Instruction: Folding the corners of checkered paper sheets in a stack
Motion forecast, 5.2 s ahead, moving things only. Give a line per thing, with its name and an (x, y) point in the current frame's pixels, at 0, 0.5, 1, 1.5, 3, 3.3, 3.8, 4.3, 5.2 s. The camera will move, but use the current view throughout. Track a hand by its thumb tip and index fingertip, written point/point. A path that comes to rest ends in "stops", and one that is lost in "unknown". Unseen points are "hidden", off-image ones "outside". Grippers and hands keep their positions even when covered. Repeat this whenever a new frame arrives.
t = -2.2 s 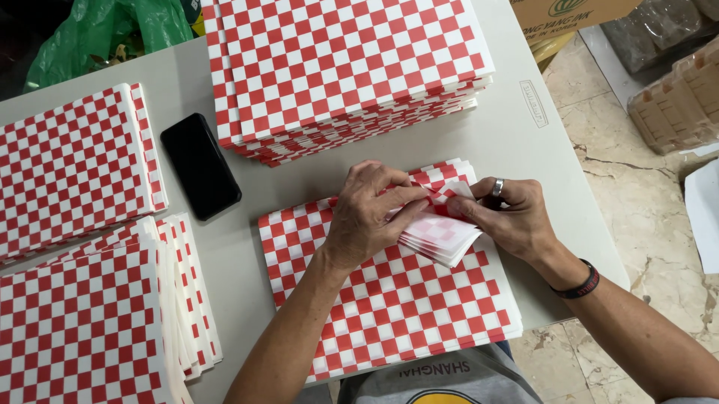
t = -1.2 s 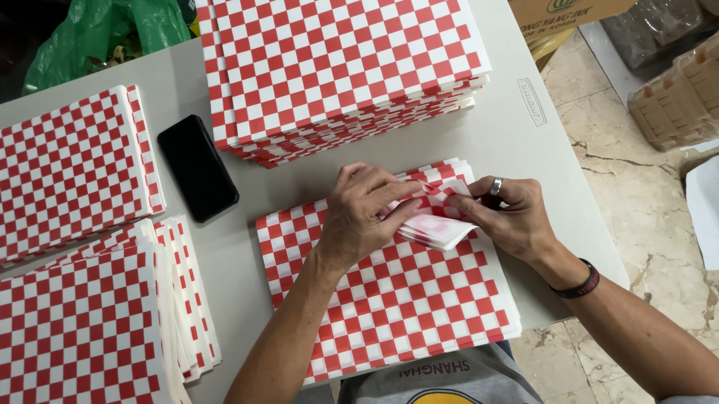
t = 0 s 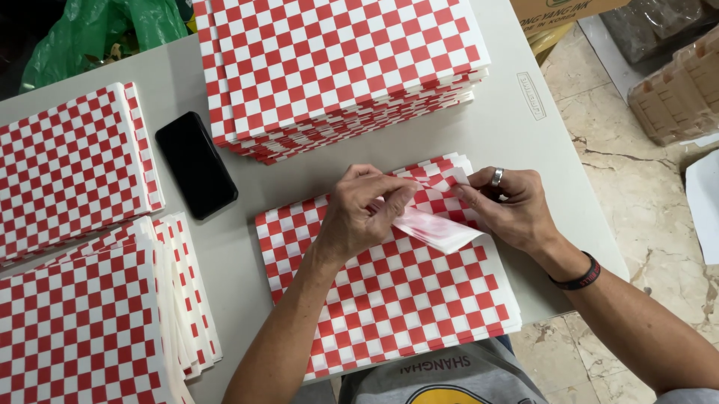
left hand: (412, 192)/(415, 196) (415, 210)/(424, 201) (417, 210)/(430, 211) (404, 195)/(415, 160) (412, 201)/(390, 210) (414, 205)/(401, 191) (409, 192)/(390, 212) (415, 205)/(406, 171) (397, 206)/(397, 209)
right hand: (459, 190)/(459, 196) (452, 193)/(461, 200) (452, 192)/(458, 202) (463, 206)/(444, 192) (484, 203)/(454, 164) (496, 202)/(466, 159) (488, 196)/(462, 160) (504, 198)/(479, 153) (508, 196)/(478, 156)

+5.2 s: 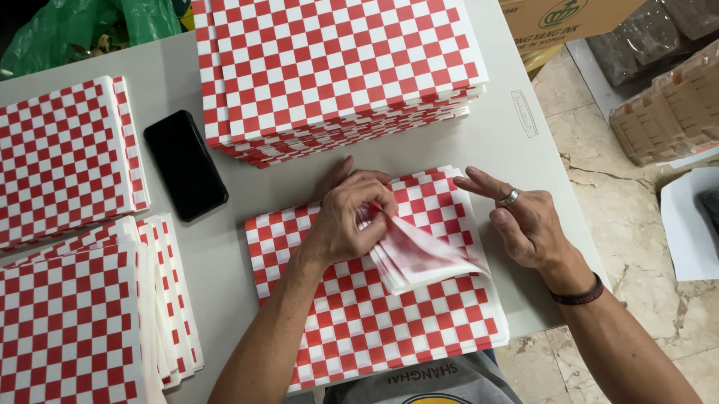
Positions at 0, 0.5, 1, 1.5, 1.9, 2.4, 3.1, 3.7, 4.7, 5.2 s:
left hand: (390, 217)/(390, 221) (406, 221)/(387, 219) (407, 215)/(391, 215) (405, 213)/(398, 194) (402, 212)/(398, 206) (396, 214)/(402, 208) (393, 197)/(377, 222) (407, 218)/(397, 189) (402, 217)/(392, 210) (395, 206)/(388, 224)
right hand: (499, 212)/(471, 171) (478, 216)/(453, 179) (471, 241)/(445, 196) (510, 242)/(500, 164) (507, 228)/(493, 164) (470, 213)/(463, 203) (491, 204)/(462, 175) (491, 216)/(466, 172) (472, 230)/(451, 199) (482, 213)/(457, 175)

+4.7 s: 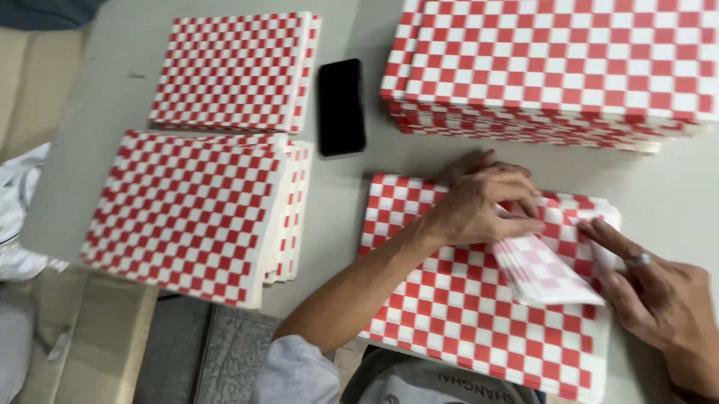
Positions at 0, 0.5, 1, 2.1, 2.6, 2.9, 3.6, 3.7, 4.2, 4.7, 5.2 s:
left hand: (540, 226)/(532, 215) (543, 211)/(523, 227) (546, 228)/(551, 205) (549, 218)/(519, 228) (547, 226)/(533, 212) (554, 206)/(525, 225) (551, 224)/(542, 196) (553, 212)/(530, 214) (552, 216)/(516, 224) (544, 216)/(532, 213) (559, 207)/(528, 228)
right hand: (610, 270)/(599, 230) (643, 256)/(626, 206) (631, 267)/(616, 213) (644, 260)/(628, 209) (632, 269)/(615, 217) (643, 263)/(632, 215) (643, 263)/(628, 212) (643, 261)/(627, 211) (622, 259)/(604, 212) (608, 229)/(593, 220) (630, 255)/(621, 200)

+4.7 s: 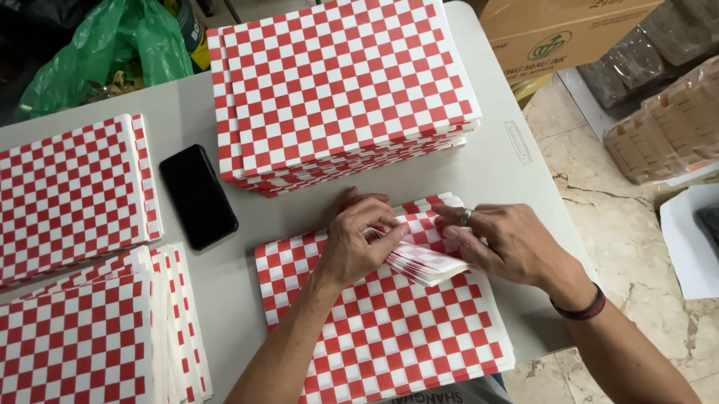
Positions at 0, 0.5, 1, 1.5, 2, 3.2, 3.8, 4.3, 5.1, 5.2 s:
left hand: (407, 231)/(398, 232) (408, 225)/(396, 249) (416, 236)/(405, 217) (412, 239)/(407, 232) (397, 225)/(385, 248) (415, 236)/(390, 247) (415, 236)/(413, 215) (415, 237)/(412, 208) (408, 232)/(391, 248) (414, 239)/(393, 243)
right hand: (449, 227)/(441, 220) (475, 240)/(452, 197) (470, 224)/(462, 191) (472, 218)/(463, 188) (474, 223)/(453, 196) (480, 238)/(451, 200) (476, 258)/(445, 210) (479, 266)/(452, 212) (480, 243)/(454, 199) (476, 245)/(451, 200)

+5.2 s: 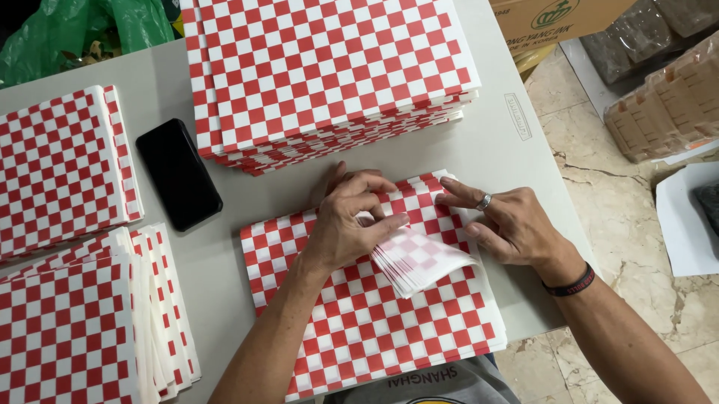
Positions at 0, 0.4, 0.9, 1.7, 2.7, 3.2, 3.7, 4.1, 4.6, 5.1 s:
left hand: (405, 221)/(383, 225) (407, 220)/(395, 198) (387, 213)/(397, 185) (401, 213)/(387, 228) (396, 220)/(398, 214) (406, 219)/(382, 226) (401, 213)/(388, 216) (405, 221)/(389, 221) (404, 212)/(382, 230) (405, 218)/(390, 196)
right hand: (469, 226)/(444, 179) (469, 240)/(445, 187) (490, 219)/(468, 165) (472, 215)/(447, 175) (492, 217)/(469, 165) (471, 218)/(444, 177) (486, 211)/(457, 169) (465, 228)/(439, 185) (474, 212)/(448, 173) (483, 210)/(455, 172)

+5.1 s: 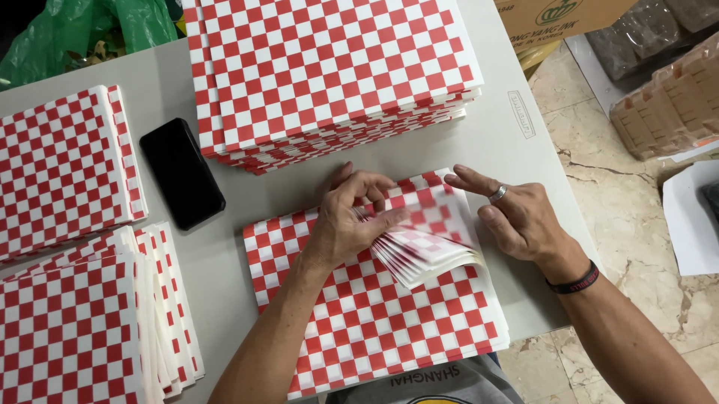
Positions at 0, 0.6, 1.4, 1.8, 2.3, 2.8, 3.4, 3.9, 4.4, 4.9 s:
left hand: (407, 217)/(392, 195) (404, 214)/(387, 221) (400, 203)/(384, 220) (397, 202)/(391, 210) (384, 191)/(386, 223) (404, 213)/(383, 219) (406, 211)/(383, 224) (401, 206)/(385, 214) (404, 208)/(381, 222) (400, 202)/(384, 221)
right hand: (485, 209)/(457, 170) (469, 220)/(442, 181) (473, 218)/(444, 178) (498, 211)/(463, 191) (483, 236)/(443, 195) (464, 222)/(434, 186) (469, 212)/(444, 174) (487, 205)/(459, 166) (469, 217)/(440, 180) (484, 206)/(456, 168)

